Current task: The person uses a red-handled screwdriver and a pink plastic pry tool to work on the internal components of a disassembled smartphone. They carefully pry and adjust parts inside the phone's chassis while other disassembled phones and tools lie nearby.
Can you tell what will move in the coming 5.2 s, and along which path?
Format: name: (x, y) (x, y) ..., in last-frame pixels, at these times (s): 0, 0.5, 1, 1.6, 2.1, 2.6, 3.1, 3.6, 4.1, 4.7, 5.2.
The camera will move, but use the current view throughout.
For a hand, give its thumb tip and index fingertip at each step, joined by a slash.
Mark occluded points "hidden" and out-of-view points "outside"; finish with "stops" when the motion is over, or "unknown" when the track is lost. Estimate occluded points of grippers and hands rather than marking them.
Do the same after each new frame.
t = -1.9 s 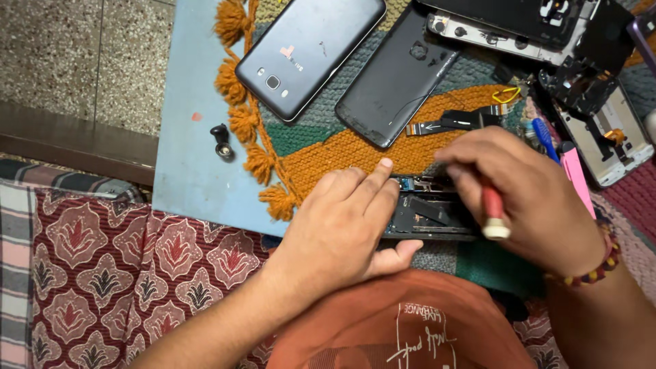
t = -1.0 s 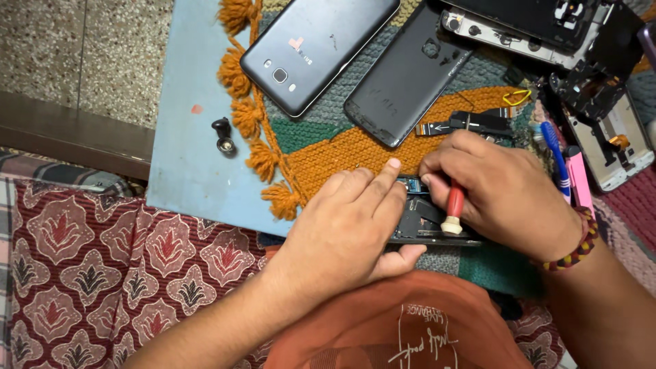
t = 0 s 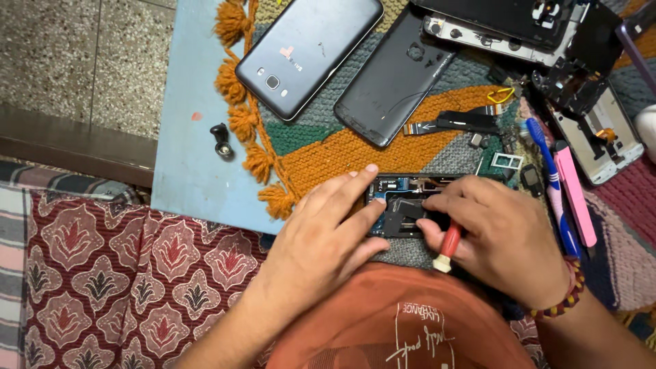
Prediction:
red-handled screwdriver: (454, 232) (438, 211) (430, 207) (431, 214) (436, 213) (437, 216) (438, 211) (446, 203) stops
open black smartphone chassis: (422, 207) (415, 213) (416, 211) (415, 209) (418, 210) (417, 208) (425, 202) (431, 197) (431, 196) (428, 194) (430, 199)
black plastic inner cover piece: (401, 214) (389, 192) (389, 187) (390, 186) (390, 186) (389, 187) (384, 185) (383, 182) (381, 182) stops
left hand: (383, 247)/(379, 203) (383, 245)/(375, 210) (382, 235)/(380, 210) (383, 228)/(380, 200) (385, 227)/(385, 201) (384, 222)/(384, 193) (386, 212)/(385, 174) (388, 210)/(388, 180) (390, 215)/(390, 193) (386, 208)/(390, 185) (392, 192)/(384, 152)
right hand: (422, 227)/(432, 206) (412, 203)/(422, 183) (407, 202)/(413, 185) (407, 202)/(411, 187) (410, 202)/(414, 190) (410, 201)/(414, 190) (409, 195)/(418, 183) (413, 191)/(424, 176) stops

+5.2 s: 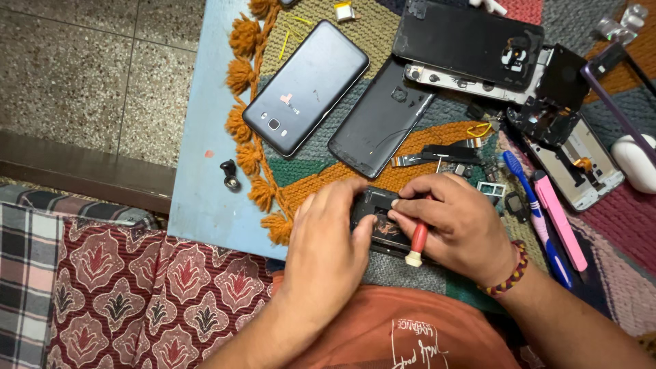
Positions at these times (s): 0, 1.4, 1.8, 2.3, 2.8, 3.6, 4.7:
red-handled screwdriver: (421, 230) (454, 247) (475, 240) (480, 259) (478, 278) (473, 264) (586, 278)
open black smartphone chassis: (405, 227) (413, 247) (424, 256) (423, 263) (418, 276) (421, 274) (425, 254)
black plastic inner cover piece: (375, 203) (385, 224) (401, 227) (405, 231) (399, 243) (395, 239) (381, 214)
left hand: (369, 220)/(359, 184) (378, 247)/(372, 199) (389, 263)/(392, 213) (390, 261)/(396, 222) (395, 262)/(398, 237) (407, 248)/(411, 241) (377, 259)/(379, 232)
right hand: (392, 221)/(399, 207) (407, 245)/(410, 222) (427, 241)/(419, 228) (423, 248)/(421, 235) (417, 265)/(416, 248) (428, 265)/(417, 247) (592, 255)/(551, 263)

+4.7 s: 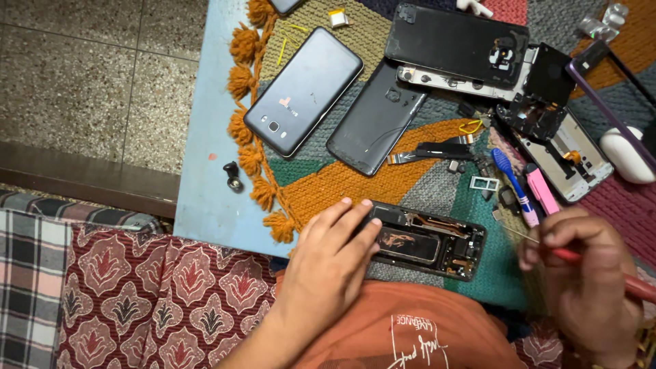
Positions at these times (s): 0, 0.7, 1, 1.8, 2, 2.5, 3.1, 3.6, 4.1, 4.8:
red-handled screwdriver: (584, 260) (463, 265) (431, 218) (428, 223) (427, 224) (465, 213) (469, 204) (368, 198) (325, 223) (479, 207)
open black smartphone chassis: (422, 242) (405, 240) (407, 233) (408, 226) (407, 226) (405, 234) (398, 239) (390, 251) (396, 243) (404, 234)
left hand: (375, 250)/(376, 222) (368, 246)/(368, 222) (373, 248)/(371, 217) (378, 253)/(369, 221) (377, 254)/(368, 226) (372, 257)/(364, 231) (365, 268)/(351, 245) (357, 269)/(350, 249) (355, 269)/(348, 254) (389, 270)/(376, 214)
right hand: (590, 237)/(549, 248) (439, 235)/(432, 219) (408, 226)/(393, 205) (407, 232)/(395, 213) (403, 232)/(394, 212) (455, 207)/(461, 193) (445, 201)/(452, 186) (349, 201)/(344, 190) (321, 220)/(328, 215) (451, 204)/(461, 199)

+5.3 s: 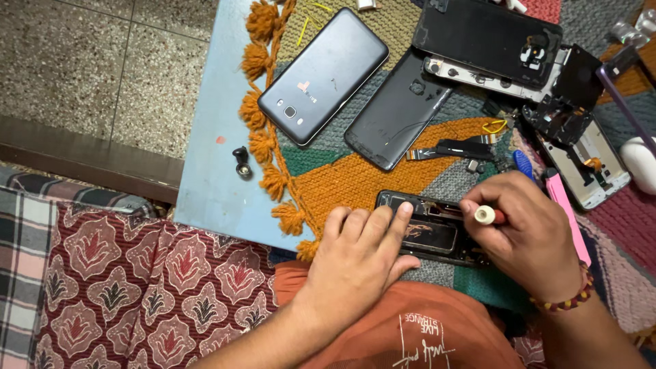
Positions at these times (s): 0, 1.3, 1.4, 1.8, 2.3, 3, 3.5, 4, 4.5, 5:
red-handled screwdriver: (498, 216) (486, 214) (484, 219) (460, 232) (402, 237) (440, 231) (388, 242) (386, 241) (392, 249) (415, 239)
open black smartphone chassis: (430, 229) (426, 228) (427, 227) (423, 225) (401, 222) (406, 228) (403, 226) (403, 228) stops
left hand: (416, 266)/(405, 206) (407, 271)/(394, 211) (399, 268)/(390, 212) (368, 264)/(379, 242) (363, 266)/(372, 244) (360, 266)/(368, 250) (362, 269)/(368, 255) stops
right hand: (462, 209)/(472, 199) (454, 217)/(459, 200) (451, 221)/(458, 204) (434, 233)/(438, 217) (386, 234)/(384, 214) (404, 227)/(403, 204) (376, 245)/(371, 224) (374, 238)/(375, 223) (383, 245)/(374, 225) (395, 234)/(387, 216)

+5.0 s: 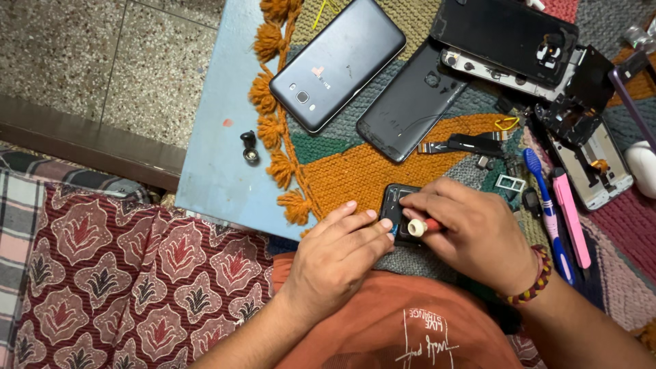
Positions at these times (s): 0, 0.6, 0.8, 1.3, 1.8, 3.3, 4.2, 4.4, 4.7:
red-handled screwdriver: (433, 224) (413, 254) (412, 251) (430, 241) (418, 247) (400, 228) (481, 209) (468, 207) (457, 210)
open black smartphone chassis: (420, 216) (434, 210) (435, 210) (421, 215) (425, 214) (423, 216) (436, 222) stops
right hand: (412, 219)/(406, 201) (405, 252)/(390, 213) (404, 248)/(390, 211) (404, 227)/(404, 207) (402, 232)/(393, 209) (389, 226)/(393, 211) (482, 212)/(470, 199) (458, 211)/(458, 198) (442, 215)/(445, 204)

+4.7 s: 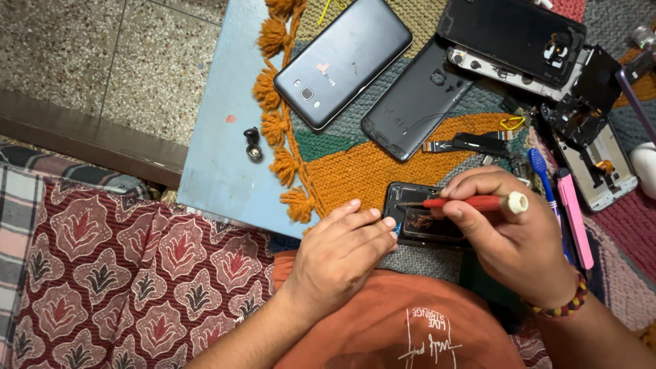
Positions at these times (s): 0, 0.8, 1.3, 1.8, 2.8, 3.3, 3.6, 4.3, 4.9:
red-handled screwdriver: (466, 204) (468, 208) (478, 218) (476, 233) (481, 238) (462, 222) (457, 223) (429, 223) hidden
open black smartphone chassis: (443, 217) (443, 217) (441, 219) (443, 219) (443, 222) (437, 223) (435, 223) (427, 223) (441, 209)
left hand: (391, 249)/(390, 237) (390, 248)/(391, 236) (399, 243)/(389, 222) (399, 245)/(399, 227) (402, 248)/(395, 230) (401, 249)/(396, 232) (398, 249)/(395, 231) (398, 253)/(397, 231) (394, 263)/(397, 245)
right hand: (450, 209)/(454, 198) (450, 213)/(456, 202) (469, 222)/(471, 214) (467, 238)/(470, 229) (470, 243)/(476, 232) (440, 228)/(453, 215) (435, 230)/(449, 214) (435, 257)/(440, 238) (425, 271)/(422, 251)

